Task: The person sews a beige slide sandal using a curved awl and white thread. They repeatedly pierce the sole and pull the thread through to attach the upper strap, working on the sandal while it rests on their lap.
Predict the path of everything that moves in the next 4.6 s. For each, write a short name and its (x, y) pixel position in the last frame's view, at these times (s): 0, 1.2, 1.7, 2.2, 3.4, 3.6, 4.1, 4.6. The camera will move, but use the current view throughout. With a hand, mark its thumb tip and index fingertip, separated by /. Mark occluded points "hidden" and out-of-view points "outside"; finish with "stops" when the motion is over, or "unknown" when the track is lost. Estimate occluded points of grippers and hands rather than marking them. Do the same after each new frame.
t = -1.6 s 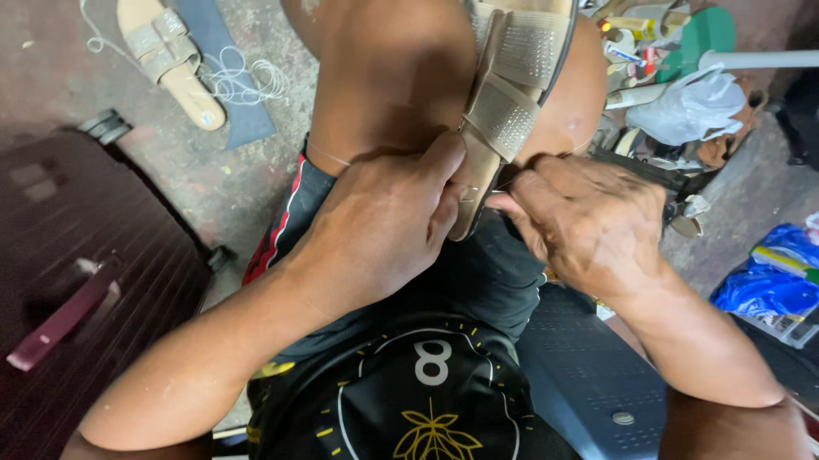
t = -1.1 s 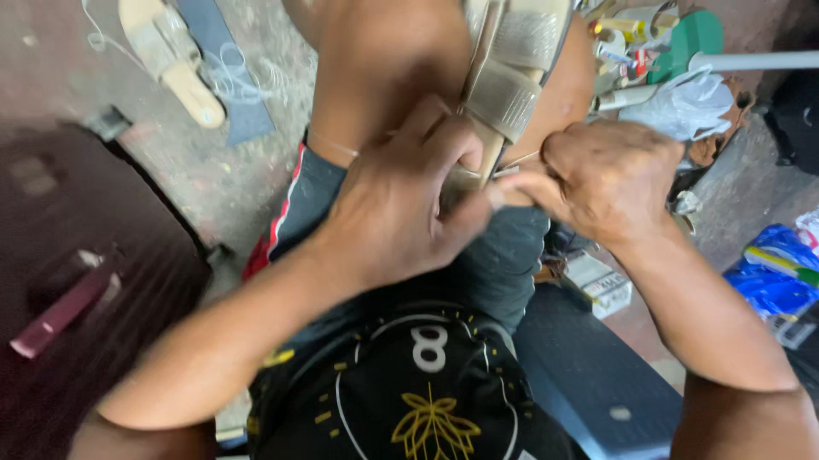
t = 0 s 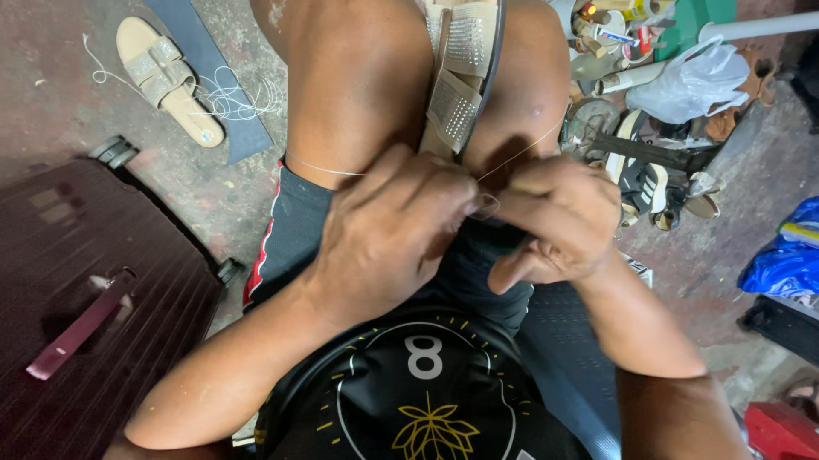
beige slide sandal with rhinestone straps: (461, 70) (453, 71) (453, 76) (449, 90) (448, 85) (427, 82) (438, 77) (443, 90)
awl with yellow handle: hidden (538, 202) (529, 211) (518, 220) (481, 214) (498, 220) (479, 189) (489, 197)
white sewing thread: (486, 194) (477, 200) (467, 183) (453, 189) (414, 176) (442, 189) (440, 189) (431, 186)
left hand: (455, 202)/(464, 188) (471, 233)/(496, 140) (468, 229)/(475, 138) (402, 201)/(402, 155) (328, 150)/(278, 97) (397, 193)/(391, 158) (391, 177)/(371, 187) (378, 167)/(374, 166)
right hand: (472, 256)/(502, 197) (511, 177)/(521, 173) (581, 178)/(580, 158) (462, 230)/(513, 179) (418, 222)/(479, 154) (446, 259)/(503, 142) (416, 218)/(453, 152) (433, 228)/(466, 184)

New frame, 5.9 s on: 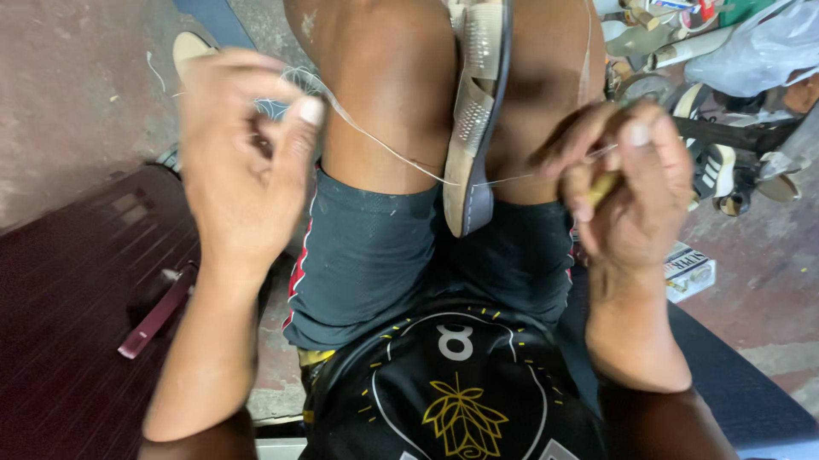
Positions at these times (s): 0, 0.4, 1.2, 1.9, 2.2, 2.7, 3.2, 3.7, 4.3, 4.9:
beige slide sandal with rhinestone straps: (477, 87) (474, 87) (472, 90) (501, 73) (499, 82) (496, 83) (495, 78) (492, 81) (484, 79) (484, 79)
awl with yellow handle: (599, 189) (563, 188) (503, 185) (525, 179) (535, 176) (550, 172) (546, 177) (550, 172) (555, 166) (545, 172)
white sewing thread: (448, 183) (435, 174) (490, 179) (490, 179) (490, 179) (490, 179) (490, 179) (466, 170) (435, 158) (443, 178)
left hand: (321, 125)/(315, 112) (471, 219)/(439, 129) (462, 209)/(440, 123) (484, 195)/(471, 139) (482, 169)/(469, 155) (484, 148)/(477, 143) (476, 147)/(467, 148) (472, 149)/(462, 148) (336, 154)/(320, 137) (358, 163)/(376, 182)
right hand: (642, 126)/(620, 160) (594, 184)/(578, 191) (519, 193)/(500, 165) (544, 179)/(526, 169) (550, 173)/(527, 159) (506, 173)/(526, 164) (502, 171)/(524, 168) (493, 177)/(507, 169) (520, 164)/(529, 161) (520, 172)/(510, 159)

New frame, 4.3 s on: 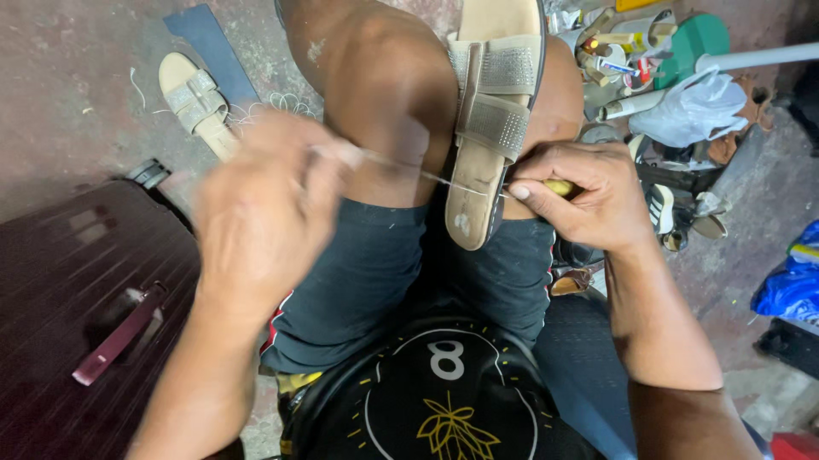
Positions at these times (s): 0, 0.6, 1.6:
white sewing thread: (435, 178) (441, 196) (448, 194)
left hand: (356, 161)/(344, 144) (378, 170)/(394, 189) (451, 190)/(444, 181)
right hand: (514, 184)/(521, 182) (515, 191)/(507, 179) (487, 197)/(505, 190)

